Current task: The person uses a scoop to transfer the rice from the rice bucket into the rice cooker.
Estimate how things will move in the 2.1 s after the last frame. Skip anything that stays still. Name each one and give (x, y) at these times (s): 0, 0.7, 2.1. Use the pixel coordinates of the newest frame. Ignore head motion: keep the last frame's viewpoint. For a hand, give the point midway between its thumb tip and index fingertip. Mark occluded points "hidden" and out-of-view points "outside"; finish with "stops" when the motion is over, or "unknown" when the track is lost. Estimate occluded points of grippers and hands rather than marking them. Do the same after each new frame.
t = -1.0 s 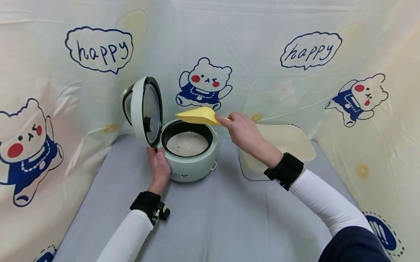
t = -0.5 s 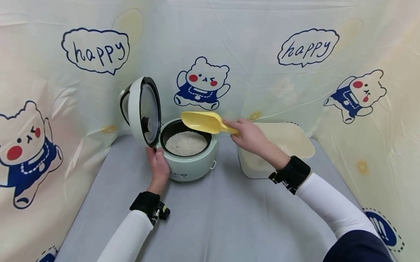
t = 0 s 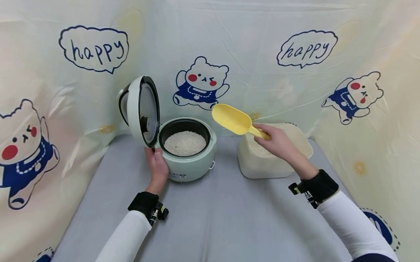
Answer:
yellow plastic scoop: (237, 122) (265, 130) (259, 186)
right hand: (247, 131) (275, 144) (267, 204)

